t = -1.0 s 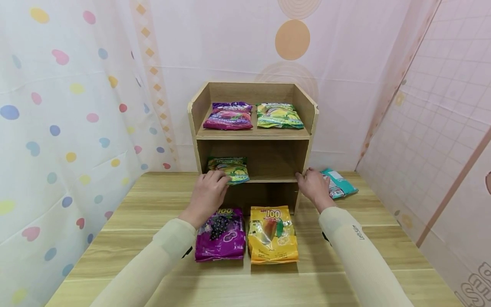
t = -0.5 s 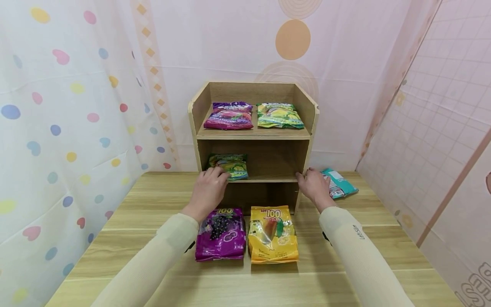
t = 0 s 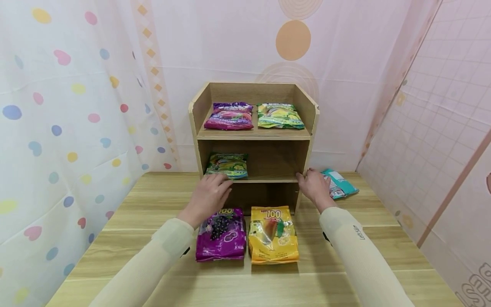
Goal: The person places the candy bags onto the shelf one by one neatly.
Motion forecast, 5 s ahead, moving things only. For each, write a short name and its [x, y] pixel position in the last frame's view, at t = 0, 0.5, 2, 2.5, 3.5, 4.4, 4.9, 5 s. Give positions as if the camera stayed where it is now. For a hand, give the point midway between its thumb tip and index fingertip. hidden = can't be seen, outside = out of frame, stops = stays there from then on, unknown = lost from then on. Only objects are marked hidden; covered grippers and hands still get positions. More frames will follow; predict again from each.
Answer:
left hand: [222, 184] [224, 187] [227, 186] [228, 186] [212, 179] [196, 177] stops

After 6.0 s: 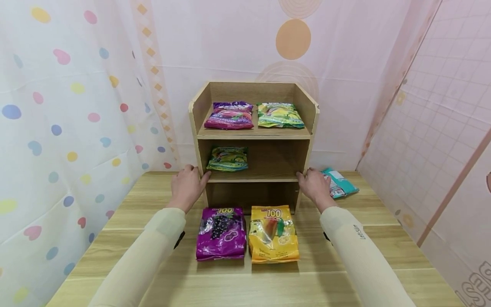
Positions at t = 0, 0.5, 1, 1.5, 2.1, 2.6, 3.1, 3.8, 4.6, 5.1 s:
teal Fox's candy bag: [338, 182] [338, 182] [338, 182] [338, 182] [338, 182] [332, 183] [336, 196] [338, 196] [332, 190] hidden
right hand: [289, 176] [289, 176] [289, 175] [294, 179] [320, 193] [320, 203] [320, 203] [326, 204] [328, 185] unknown

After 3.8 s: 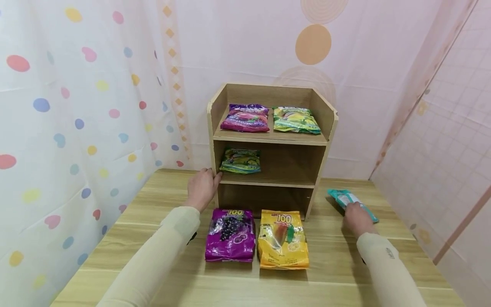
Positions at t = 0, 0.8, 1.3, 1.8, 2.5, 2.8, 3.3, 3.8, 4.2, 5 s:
teal Fox's candy bag: [352, 205] [346, 198] hidden hidden [340, 213] [340, 214] [340, 215] [338, 215] [336, 210] [347, 196]
right hand: [338, 212] [341, 193] unknown

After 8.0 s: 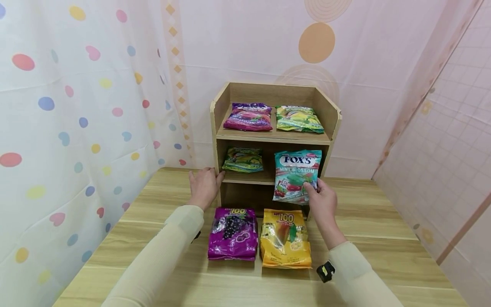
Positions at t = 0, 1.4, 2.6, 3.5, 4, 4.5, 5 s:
teal Fox's candy bag: [296, 177] [290, 176] [292, 171] [292, 168] [292, 167] stops
right hand: [296, 179] [277, 187] [274, 190] [273, 191] stops

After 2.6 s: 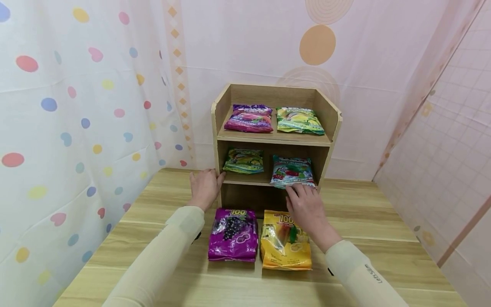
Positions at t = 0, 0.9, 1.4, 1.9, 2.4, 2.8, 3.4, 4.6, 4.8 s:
right hand: [275, 191] [274, 192] [273, 191] [272, 194] [272, 194] [271, 194] [271, 197] [279, 200] [281, 206]

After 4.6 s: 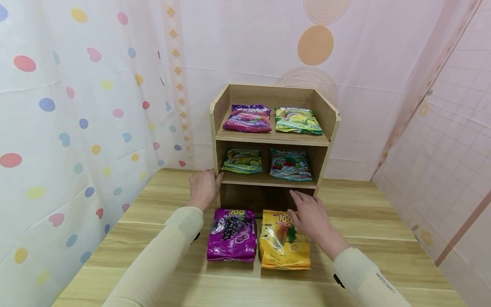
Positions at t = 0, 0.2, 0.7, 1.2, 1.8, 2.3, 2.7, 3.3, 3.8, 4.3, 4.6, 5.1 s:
yellow mango candy bag: [285, 240] [285, 240] [285, 240] [285, 240] [284, 239] [284, 238] [283, 231] [283, 217] [283, 218] [283, 218] [283, 217] [285, 210]
right hand: [278, 200] [280, 206] [285, 220] [290, 235] [288, 242] [286, 233] [287, 224] [288, 215] [284, 217] [269, 238] [271, 236] [273, 227]

